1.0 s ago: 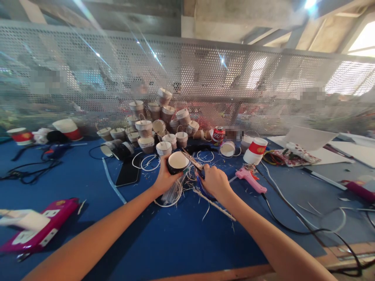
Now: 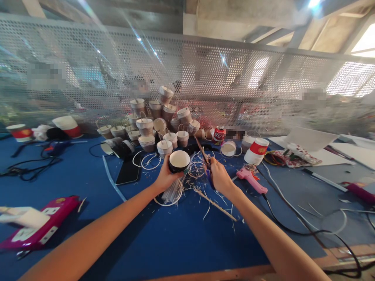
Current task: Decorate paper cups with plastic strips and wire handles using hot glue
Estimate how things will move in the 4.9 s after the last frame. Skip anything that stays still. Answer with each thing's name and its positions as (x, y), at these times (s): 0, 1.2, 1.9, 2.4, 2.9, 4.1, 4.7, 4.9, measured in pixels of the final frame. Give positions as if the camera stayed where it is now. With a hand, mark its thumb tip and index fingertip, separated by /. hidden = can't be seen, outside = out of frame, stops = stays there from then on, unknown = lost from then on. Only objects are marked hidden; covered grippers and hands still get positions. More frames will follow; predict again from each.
right hand: (207, 168)/(204, 163) (200, 169)/(209, 167) (201, 168)/(211, 162) (199, 169)/(208, 165) stops

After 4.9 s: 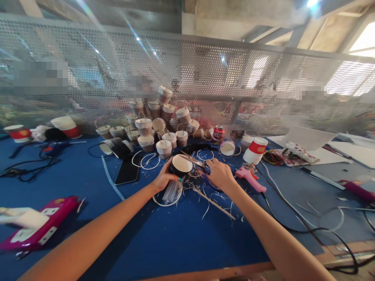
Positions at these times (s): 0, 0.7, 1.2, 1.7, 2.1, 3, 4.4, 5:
black paper cup: (182, 166) (180, 164) (183, 167) (182, 167) (182, 167) (178, 165) (175, 162) (174, 162)
left hand: (179, 177)/(180, 156) (179, 175)/(181, 155) (180, 178)/(182, 156) (179, 179)/(182, 157) (180, 179)/(181, 156) (170, 173)/(184, 162) stops
right hand: (198, 170)/(207, 165) (203, 164)/(211, 163) (197, 170)/(207, 164) (197, 169)/(206, 164) (198, 170)/(208, 163) (203, 165)/(209, 165) (192, 171)/(204, 166) (193, 171)/(204, 169)

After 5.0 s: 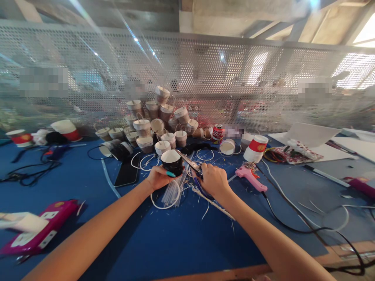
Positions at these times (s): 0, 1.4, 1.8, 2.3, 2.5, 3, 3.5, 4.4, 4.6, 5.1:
black paper cup: (172, 163) (202, 164) (205, 163) (206, 163) (206, 163) (192, 171) stops
blue-handled scissors: (196, 169) hidden hidden (222, 173) stops
clear ribbed plastic sheet: (174, 190) (174, 190) (178, 167) (171, 153) (158, 124) (152, 133) (161, 125) (178, 145) (182, 145) (176, 124)
left hand: (167, 173)/(178, 158) (193, 189)/(194, 163) (171, 184)/(173, 164) (156, 154)/(161, 156) (144, 137)/(151, 138) (159, 146)/(165, 141) (159, 140)/(158, 135) (186, 168)/(179, 133) (187, 161)/(187, 138) (184, 138)/(184, 129)
right hand: (192, 171)/(203, 170) (200, 162)/(201, 156) (197, 166)/(206, 157) (197, 167)/(209, 158) (200, 164)/(208, 158) (186, 179)/(197, 161) (199, 164)/(201, 158) (185, 148)/(188, 145) (188, 148)/(191, 145) (217, 170)/(219, 163)

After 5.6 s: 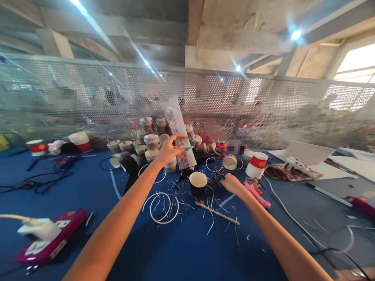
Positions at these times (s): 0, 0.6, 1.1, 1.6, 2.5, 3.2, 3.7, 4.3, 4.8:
blue-handled scissors: (225, 179) (219, 167) (221, 169) (219, 168) (230, 166) (203, 190) (204, 190) (205, 188) (206, 186)
clear ribbed plastic sheet: (180, 133) (194, 144) (201, 149) (201, 148) (188, 137) (166, 121) (173, 124) (179, 126) (181, 125)
left hand: (189, 149)/(185, 138) (196, 151)/(198, 144) (201, 158)/(207, 145) (206, 162)/(204, 149) (195, 154)/(194, 145) (181, 139)/(175, 129) (187, 141)/(182, 130) (191, 143)/(187, 134) (190, 141)/(190, 135)

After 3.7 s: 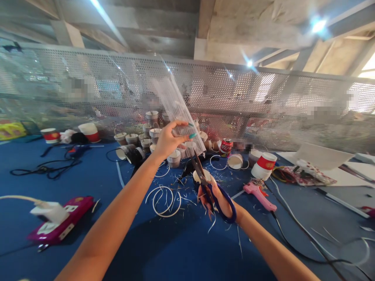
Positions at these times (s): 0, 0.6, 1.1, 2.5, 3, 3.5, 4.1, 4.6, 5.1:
blue-handled scissors: (209, 188) (209, 186) (210, 184) (211, 183) (211, 181) stops
clear ribbed plastic sheet: (179, 118) (185, 120) (188, 119) (188, 116) (193, 123) (194, 123) (198, 126) (197, 127) (196, 132)
left hand: (193, 136)/(188, 125) (197, 138)/(193, 129) (196, 136)/(196, 130) (194, 134)/(196, 128) (197, 137)/(200, 132) (197, 137)/(200, 131) (199, 139)/(204, 136) (198, 134)/(202, 133) (196, 139)/(198, 135)
right hand: (213, 183)/(201, 196) (210, 182)/(203, 192) (210, 180)/(202, 191) (208, 180)/(207, 193) stops

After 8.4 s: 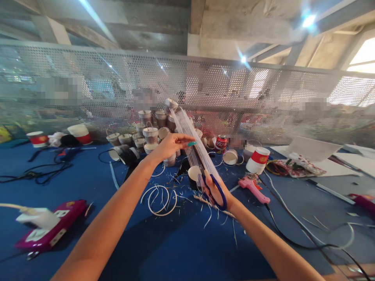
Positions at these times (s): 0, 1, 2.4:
clear ribbed plastic sheet: (195, 148) (195, 146) (186, 140)
left hand: (191, 146)/(195, 140) (191, 150)/(197, 137) (181, 152)/(190, 137)

